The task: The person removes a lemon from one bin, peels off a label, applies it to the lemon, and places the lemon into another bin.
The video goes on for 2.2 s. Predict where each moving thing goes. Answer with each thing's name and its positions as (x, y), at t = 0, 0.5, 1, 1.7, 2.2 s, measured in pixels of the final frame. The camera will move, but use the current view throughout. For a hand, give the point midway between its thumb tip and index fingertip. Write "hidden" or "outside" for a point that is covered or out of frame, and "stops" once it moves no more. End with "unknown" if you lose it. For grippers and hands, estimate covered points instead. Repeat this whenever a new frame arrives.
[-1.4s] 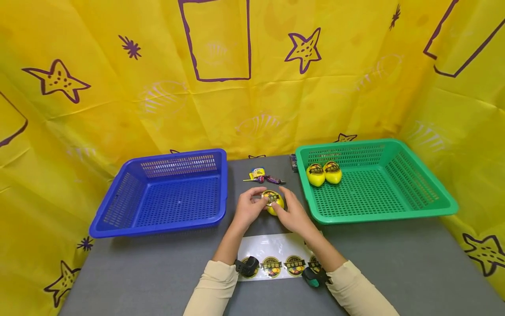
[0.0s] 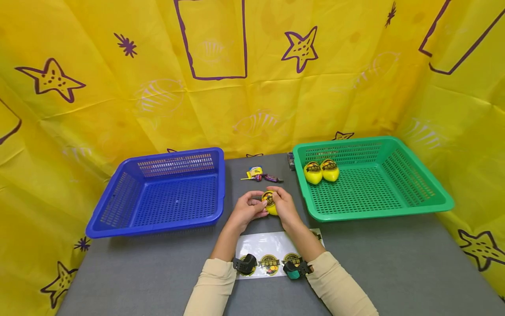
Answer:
yellow lemon with round label: (271, 203) (272, 203) (273, 199) (271, 202) (307, 174)
right hand: (268, 192) (270, 191) (269, 188) (267, 203) (302, 173)

